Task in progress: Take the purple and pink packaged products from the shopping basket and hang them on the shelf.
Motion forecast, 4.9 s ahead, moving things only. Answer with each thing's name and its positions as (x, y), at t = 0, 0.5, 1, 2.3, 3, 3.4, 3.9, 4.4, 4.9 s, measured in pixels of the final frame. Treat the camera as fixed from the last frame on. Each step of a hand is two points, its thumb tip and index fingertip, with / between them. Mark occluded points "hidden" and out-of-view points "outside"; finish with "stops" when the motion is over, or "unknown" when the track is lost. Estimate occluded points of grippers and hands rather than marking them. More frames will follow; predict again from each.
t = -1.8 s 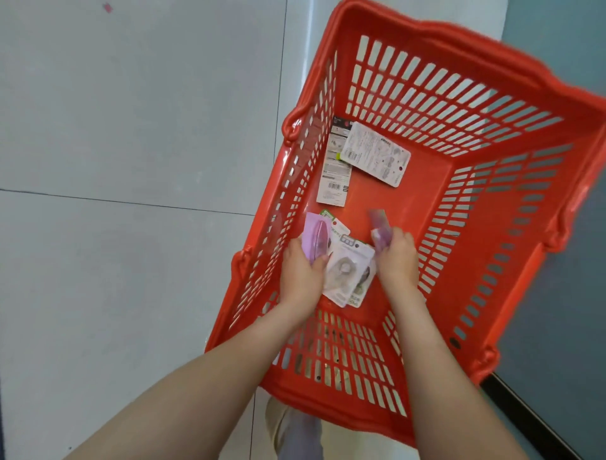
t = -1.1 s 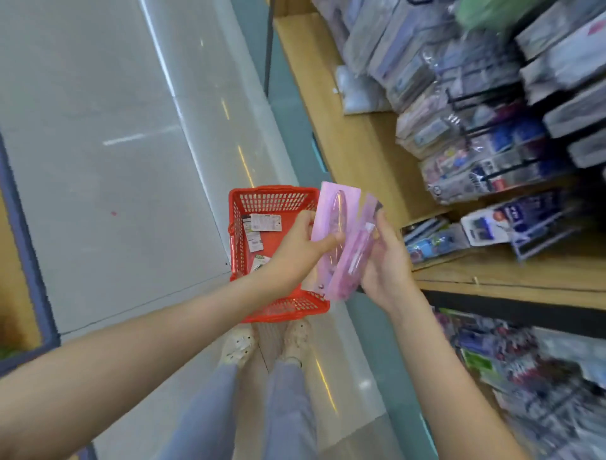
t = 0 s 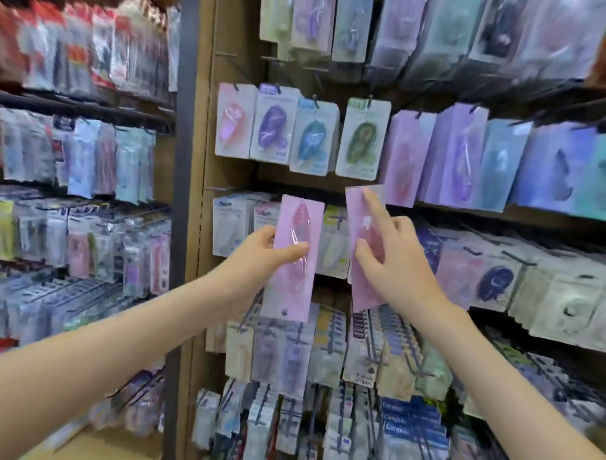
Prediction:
pink correction tape pack: (294, 256) (324, 145) (341, 145) (415, 150) (417, 161) (401, 161) (399, 157) (406, 160) (406, 160)
pink correction tape pack: (365, 247) (411, 158) (413, 164) (391, 161) (391, 161) hidden hidden hidden hidden
left hand: (309, 244)/(303, 239) (335, 141)/(329, 126) (353, 144)/(349, 130) (376, 113)/(376, 115) (362, 159)/(367, 127) (362, 159)/(369, 127) (364, 161)/(370, 124) (232, 231)/(222, 196) outside/(3, 455)
right hand: (357, 236)/(364, 185) (404, 143)/(419, 102) (403, 145)/(404, 108) (408, 149)/(414, 98) (406, 147)/(425, 113) (387, 154)/(421, 110) (384, 155)/(401, 119) (239, 208)/(237, 178) (33, 455)/(17, 429)

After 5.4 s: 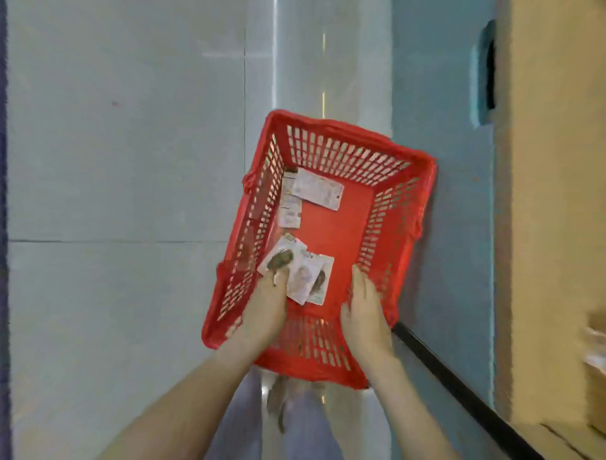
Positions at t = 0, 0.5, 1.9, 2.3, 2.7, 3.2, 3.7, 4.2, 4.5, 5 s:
left hand: (276, 285)/(285, 265) (283, 270)/(287, 264) unknown
right hand: (349, 302)/(358, 264) (295, 275)/(315, 256) unknown

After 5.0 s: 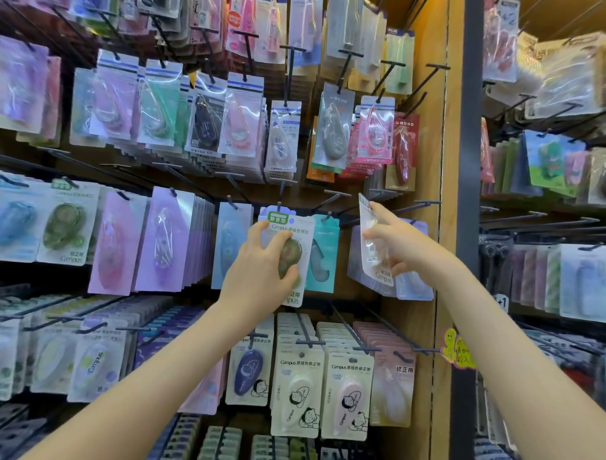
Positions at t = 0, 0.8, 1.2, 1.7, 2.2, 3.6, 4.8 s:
green Campus correction tape pack: (288, 257) (306, 256) (289, 255) (275, 260) (208, 267) (52, 212) (63, 221)
grey Campus correction tape pack: (375, 242) (371, 248) (359, 253) (355, 252) (348, 257) hidden hidden
left hand: (296, 262)/(287, 228) (314, 260)/(309, 227) (297, 260)/(291, 227) (281, 267)/(277, 235) (219, 276)/(208, 234) (45, 231)/(48, 184) (47, 248)/(62, 201)
right hand: (365, 233)/(370, 201) (361, 237)/(370, 204) (343, 244)/(357, 210) (336, 244)/(352, 211) (244, 263)/(257, 216) (55, 190)/(65, 161) (60, 217)/(78, 175)

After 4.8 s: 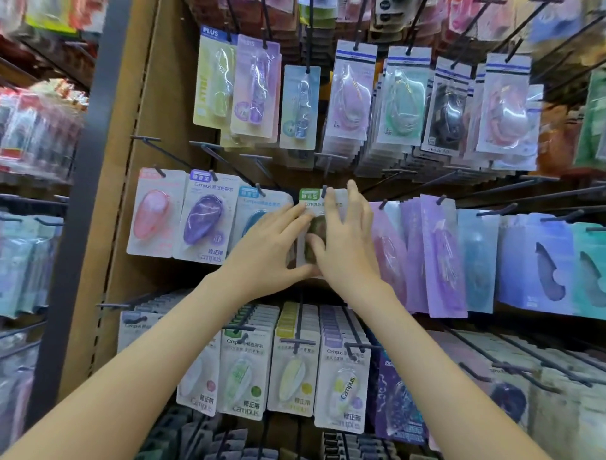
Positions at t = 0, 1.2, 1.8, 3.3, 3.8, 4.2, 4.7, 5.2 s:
green Campus correction tape pack: (320, 233) hidden hidden hidden hidden (303, 246) stops
green Campus correction tape pack: hidden hidden hidden outside outside outside (352, 261) (326, 225)
light blue correction tape pack: hidden hidden hidden outside outside outside (246, 298) (235, 253)
right hand: (314, 228)/(331, 182) outside unknown

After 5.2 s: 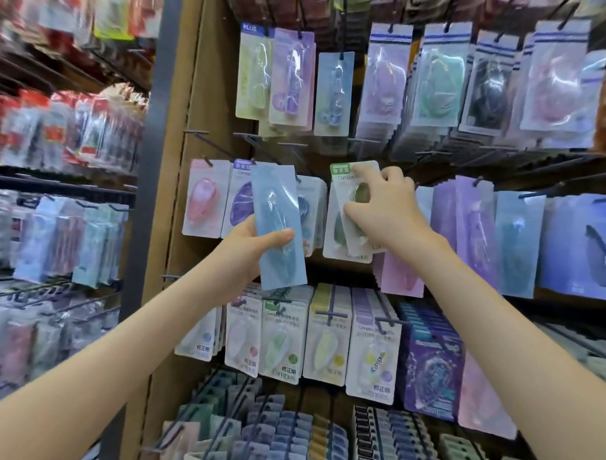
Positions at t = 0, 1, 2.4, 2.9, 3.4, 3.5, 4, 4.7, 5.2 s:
light blue correction tape pack: (278, 227) (267, 232) (583, 253) (567, 241) (570, 247) (565, 245) (521, 244) hidden hidden
left hand: (296, 231)/(295, 213) (288, 229)/(291, 217) (533, 237)/(511, 197) (503, 246)/(498, 198) (492, 247)/(486, 204) (489, 247)/(486, 204) (492, 259)/(478, 223) outside unknown
right hand: (350, 198)/(352, 159) (352, 190)/(355, 156) (573, 226)/(588, 174) (563, 206)/(559, 166) (562, 208)/(558, 170) (555, 212)/(556, 171) (519, 239)/(538, 193) outside outside

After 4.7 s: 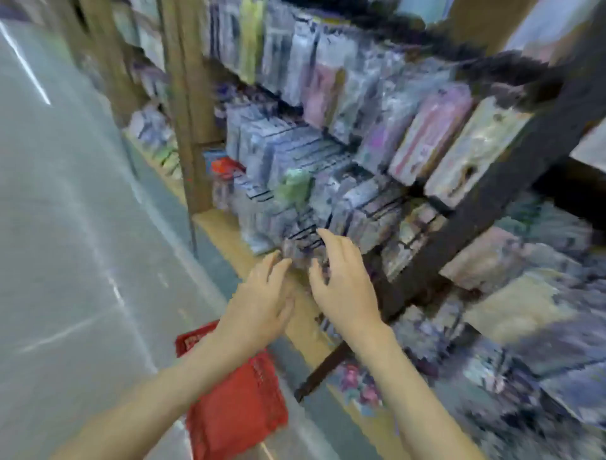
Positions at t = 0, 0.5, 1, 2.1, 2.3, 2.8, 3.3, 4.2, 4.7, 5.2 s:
lavender correction tape pack: hidden (207, 353) (215, 358) (482, 360) outside hidden hidden hidden hidden hidden
left hand: (290, 295)/(285, 265) (182, 392)/(182, 373) (195, 389)/(194, 385) (480, 342)/(477, 347) outside unknown
right hand: (314, 260)/(319, 230) (230, 372)/(230, 351) (217, 366)/(218, 356) (462, 366)/(483, 307) outside unknown

